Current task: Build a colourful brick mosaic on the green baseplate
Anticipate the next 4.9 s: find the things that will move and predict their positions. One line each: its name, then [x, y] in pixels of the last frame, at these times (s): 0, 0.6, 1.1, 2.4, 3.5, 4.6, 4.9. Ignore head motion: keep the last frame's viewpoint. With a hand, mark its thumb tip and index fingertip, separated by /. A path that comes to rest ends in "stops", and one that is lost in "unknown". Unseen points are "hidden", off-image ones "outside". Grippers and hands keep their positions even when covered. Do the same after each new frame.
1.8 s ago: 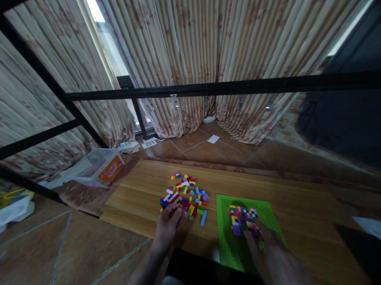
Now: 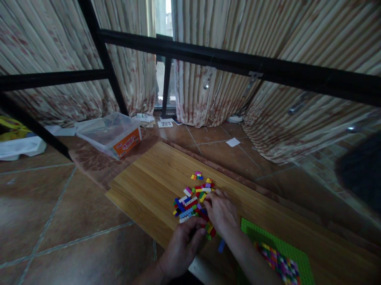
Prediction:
left hand: [206, 229]/[211, 229] [195, 209]/[199, 217] [184, 207]/[187, 219] [228, 266]/[220, 277] [212, 204]/[210, 216] [188, 204]/[191, 206] [189, 203]/[196, 206]
right hand: [207, 200]/[207, 201] [207, 198]/[200, 201] [214, 197]/[209, 199] [224, 253]/[215, 261] [247, 225]/[233, 227] [211, 194]/[209, 198] [208, 196]/[206, 198]

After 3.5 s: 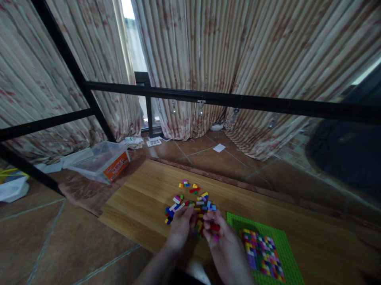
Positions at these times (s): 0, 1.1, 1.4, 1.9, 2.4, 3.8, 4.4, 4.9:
left hand: [195, 205]/[196, 216] [176, 210]/[179, 212] [177, 209]/[184, 211] [175, 212]/[178, 214] [176, 209]/[179, 211] [196, 215]/[194, 223] [200, 221]/[195, 232] [204, 226]/[202, 233]
right hand: [218, 211]/[210, 218] [197, 198]/[197, 203] [192, 198]/[191, 201] [187, 182]/[184, 179] [187, 189]/[188, 190] [198, 222]/[199, 218] [207, 219]/[205, 214] [203, 233]/[198, 226]

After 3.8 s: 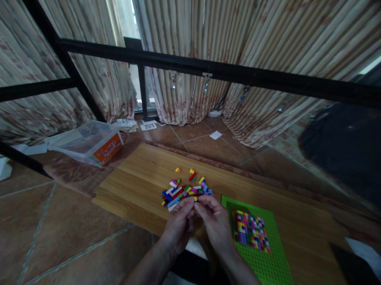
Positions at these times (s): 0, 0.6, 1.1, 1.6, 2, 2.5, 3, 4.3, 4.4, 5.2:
left hand: [195, 199]/[192, 205] [198, 203]/[192, 213] [202, 208]/[199, 214] [199, 209]/[200, 225] [200, 233]/[198, 249] [192, 231]/[184, 235] [167, 219]/[170, 228] [156, 203]/[163, 204] [157, 203]/[162, 208] [173, 230]/[175, 237]
right hand: [196, 204]/[197, 201] [205, 202]/[202, 198] [201, 215]/[196, 208] [208, 215]/[202, 214] [209, 234]/[206, 237] [183, 245]/[179, 245] [184, 204]/[180, 200] [165, 197]/[162, 198] [163, 201]/[160, 202] [197, 209]/[194, 207]

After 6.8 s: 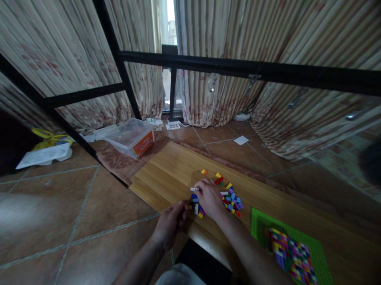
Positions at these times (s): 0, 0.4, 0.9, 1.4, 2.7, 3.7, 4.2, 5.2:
white and purple brick piece: [195, 189] [199, 199] [209, 214] hidden hidden hidden hidden hidden
left hand: [186, 201]/[188, 210] [201, 195]/[201, 204] [208, 209]/[207, 217] [197, 206]/[199, 210] [204, 207]/[205, 215] [222, 210]/[217, 218] [225, 213]/[221, 219] [226, 192]/[222, 203]
right hand: [196, 189]/[194, 190] [201, 196]/[199, 195] [212, 212]/[209, 211] [238, 203]/[232, 198] [233, 206]/[231, 202] [232, 213]/[227, 210] [225, 215]/[219, 214] [237, 186]/[226, 182]

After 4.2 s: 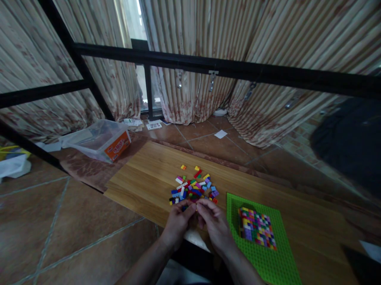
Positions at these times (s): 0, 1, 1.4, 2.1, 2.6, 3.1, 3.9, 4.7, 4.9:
yellow brick piece: hidden [206, 177] [209, 176] [207, 187] [210, 192] hidden hidden hidden hidden
left hand: [199, 203]/[197, 210] [200, 184]/[199, 195] [200, 186]/[198, 195] [204, 193]/[202, 204] [200, 191]/[197, 198] [181, 196]/[178, 208] [184, 202]/[183, 212] [176, 200]/[177, 202] [177, 201]/[180, 203]
right hand: [199, 204]/[195, 205] [212, 177]/[203, 174] [213, 179]/[208, 179] [211, 192]/[206, 190] [217, 199]/[211, 197] [215, 199]/[210, 196] [194, 208]/[188, 204] [197, 196]/[191, 197] [190, 199]/[184, 196]

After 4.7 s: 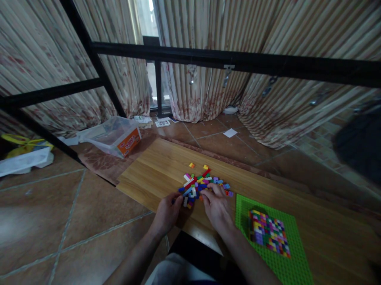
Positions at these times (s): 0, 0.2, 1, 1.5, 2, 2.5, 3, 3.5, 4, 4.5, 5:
handful of small bricks: hidden hidden hidden hidden [200, 210] [206, 216] [225, 221] [245, 226] [250, 226] [246, 226] [234, 217]
left hand: [184, 197]/[186, 199] [186, 198]/[188, 200] [188, 207]/[189, 215] [198, 209]/[200, 214] [201, 201]/[202, 214] [208, 203]/[210, 213] [231, 230]/[234, 248] [255, 214]/[248, 214] [260, 212]/[255, 211] [255, 208]/[254, 211] [231, 201]/[244, 204]
right hand: [205, 195]/[199, 195] [198, 197]/[192, 193] [194, 198]/[192, 195] [200, 210]/[195, 207] [212, 222]/[209, 217] [217, 228]/[213, 223] [238, 251]/[225, 243] [280, 217]/[271, 207] [263, 210]/[254, 198] [262, 210]/[253, 199] [273, 217]/[264, 209]

